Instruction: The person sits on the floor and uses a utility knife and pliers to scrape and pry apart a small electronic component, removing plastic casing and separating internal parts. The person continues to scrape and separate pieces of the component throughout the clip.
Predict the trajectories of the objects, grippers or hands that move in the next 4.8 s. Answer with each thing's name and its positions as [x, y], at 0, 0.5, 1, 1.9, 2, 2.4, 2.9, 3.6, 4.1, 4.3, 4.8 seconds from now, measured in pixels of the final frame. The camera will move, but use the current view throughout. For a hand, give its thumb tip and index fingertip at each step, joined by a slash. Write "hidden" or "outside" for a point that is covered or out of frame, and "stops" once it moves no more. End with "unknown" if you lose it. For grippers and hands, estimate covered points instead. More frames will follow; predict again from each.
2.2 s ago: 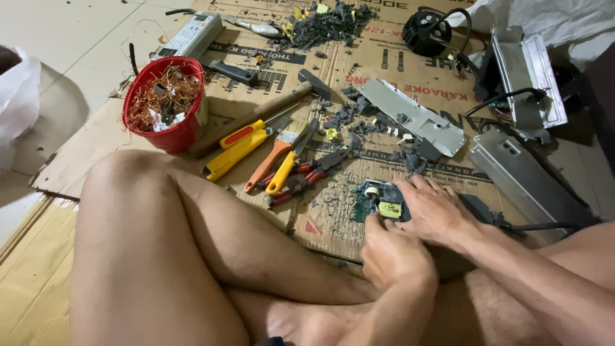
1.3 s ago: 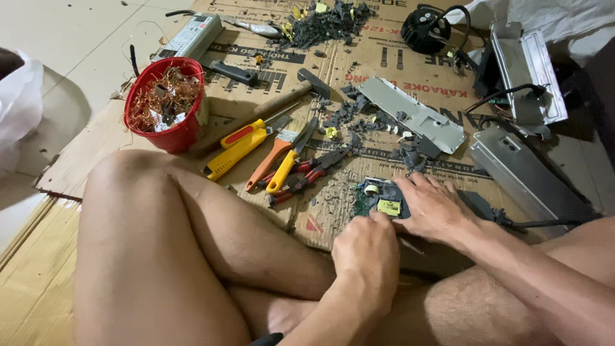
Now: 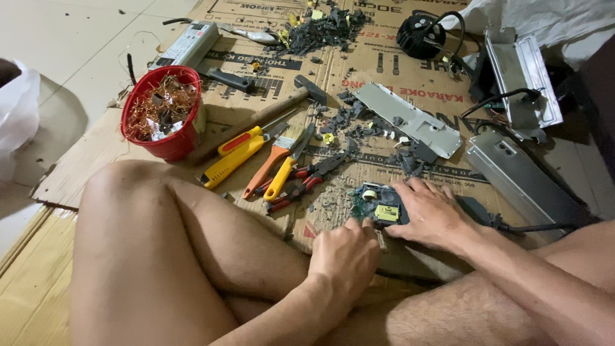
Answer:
amber-handled screwdriver: hidden hidden hidden hidden [351, 209] [361, 222] hidden hidden hidden hidden [357, 225]
left hand: [365, 239]/[365, 233] [371, 238]/[366, 216] [384, 230]/[374, 214] [351, 247]/[354, 232] [339, 232]/[348, 220] [348, 231]/[354, 237] [354, 232]/[355, 223] [348, 247]/[352, 237] [344, 257]/[352, 260] [349, 255]/[357, 252] [356, 224]/[357, 221]

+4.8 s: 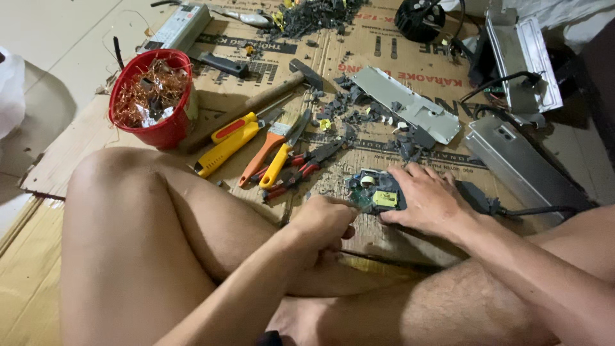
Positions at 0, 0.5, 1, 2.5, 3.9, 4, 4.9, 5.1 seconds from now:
left hand: [354, 212]/[354, 209] [353, 214]/[358, 212] [360, 210]/[359, 227] [342, 242]/[345, 241] [349, 172]/[353, 175] [348, 167]/[353, 169] [338, 189]/[336, 198] [350, 173]/[345, 172]
right hand: [381, 218]/[391, 171] [384, 215]/[390, 170] [411, 198]/[386, 170] [377, 222]/[387, 170] [390, 219]/[394, 178] [379, 226]/[385, 175] [377, 225]/[390, 180] [374, 223]/[387, 176]

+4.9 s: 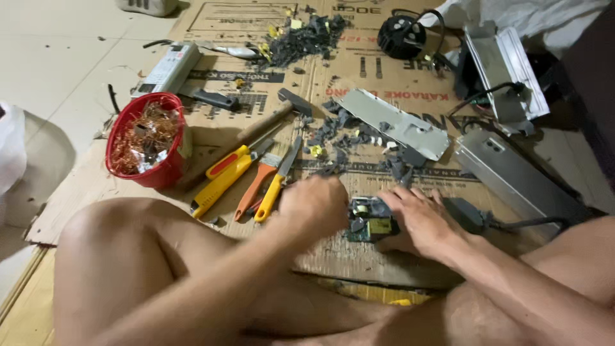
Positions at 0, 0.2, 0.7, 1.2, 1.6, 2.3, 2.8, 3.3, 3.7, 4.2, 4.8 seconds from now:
circuit board in dark grey potting: [386, 219] [387, 220] [456, 214] [389, 217] [455, 214] [439, 220] [440, 217] [393, 216] [389, 218] [388, 214] [384, 214]
amber-handled screwdriver: hidden hidden hidden hidden hidden hidden hidden hidden hidden [307, 201] [293, 195]
left hand: [333, 216]/[332, 225] [343, 199]/[339, 198] [368, 225]/[367, 227] [340, 207]/[339, 211] [419, 265]/[375, 195] [328, 247]/[325, 244] [326, 253]/[325, 246] [343, 223]/[349, 232] [351, 222]/[345, 224] [303, 217]/[309, 214] [265, 196]/[266, 189]
right hand: [375, 248]/[385, 200] [373, 246]/[381, 197] [381, 231]/[384, 202] [375, 249]/[380, 191] [384, 209]/[382, 189] [357, 226]/[372, 213] [361, 222]/[368, 212] [414, 219]/[388, 196] [393, 215]/[380, 195] [357, 226]/[377, 193] [363, 214]/[376, 197]

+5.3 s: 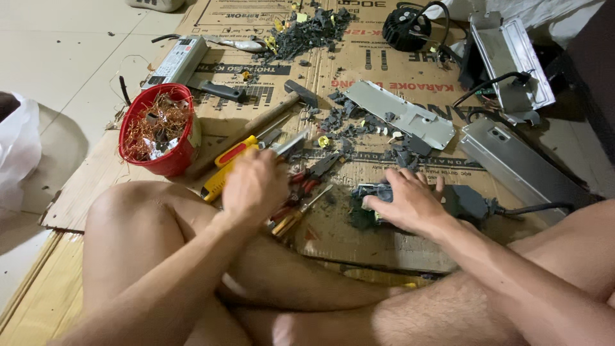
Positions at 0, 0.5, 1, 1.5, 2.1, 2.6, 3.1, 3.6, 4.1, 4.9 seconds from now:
circuit board in dark grey potting: [384, 200] [389, 200] [390, 210] [397, 209] [396, 200] [397, 195] [416, 167] [436, 202] stops
red and black pliers: [307, 180] [308, 179] [315, 207] [295, 222] [348, 214] [351, 204] [358, 193] [352, 203] [317, 181] [302, 194]
yellow-handled knife: [280, 152] [266, 157] stops
small coil wrapped in yellow tape: hidden hidden hidden hidden hidden hidden hidden [392, 169] [387, 178] [359, 209]
left hand: [279, 177]/[274, 168] [298, 198]/[283, 177] [314, 222]/[295, 210] [334, 226]/[319, 217] [357, 218]/[331, 225] [363, 225]/[335, 224] [370, 204]/[365, 206] [351, 224]/[347, 234] [330, 203]/[315, 206] [358, 214]/[358, 220]
right hand: [365, 198]/[379, 184] [366, 196]/[382, 183] [362, 193]/[383, 184] [366, 199]/[385, 183] [382, 217]/[384, 175] [385, 212]/[390, 172] [399, 185]/[414, 156] [397, 188]/[388, 156] [394, 183]/[393, 168] [354, 222]/[363, 205]

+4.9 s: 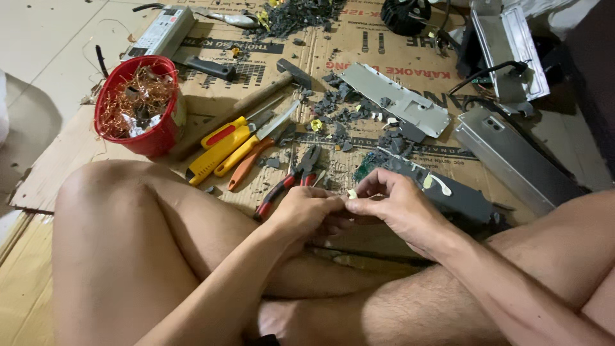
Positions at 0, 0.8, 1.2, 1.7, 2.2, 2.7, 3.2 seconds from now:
small coil wrapped in yellow tape: [352, 195] [347, 195] [347, 192] [352, 187] [346, 194] [352, 193] [358, 182]
left hand: [351, 200]/[349, 207] [344, 197]/[349, 206] [343, 193]/[347, 203] [349, 188]/[348, 194] [355, 197]/[351, 202] [338, 188]/[339, 193] [339, 180]/[343, 187]
right hand: [346, 208]/[356, 191] [354, 197]/[348, 193] [356, 189]/[350, 186] [360, 185]/[354, 181] [347, 192]/[347, 196] [357, 185]/[348, 190] [368, 175]/[360, 175]

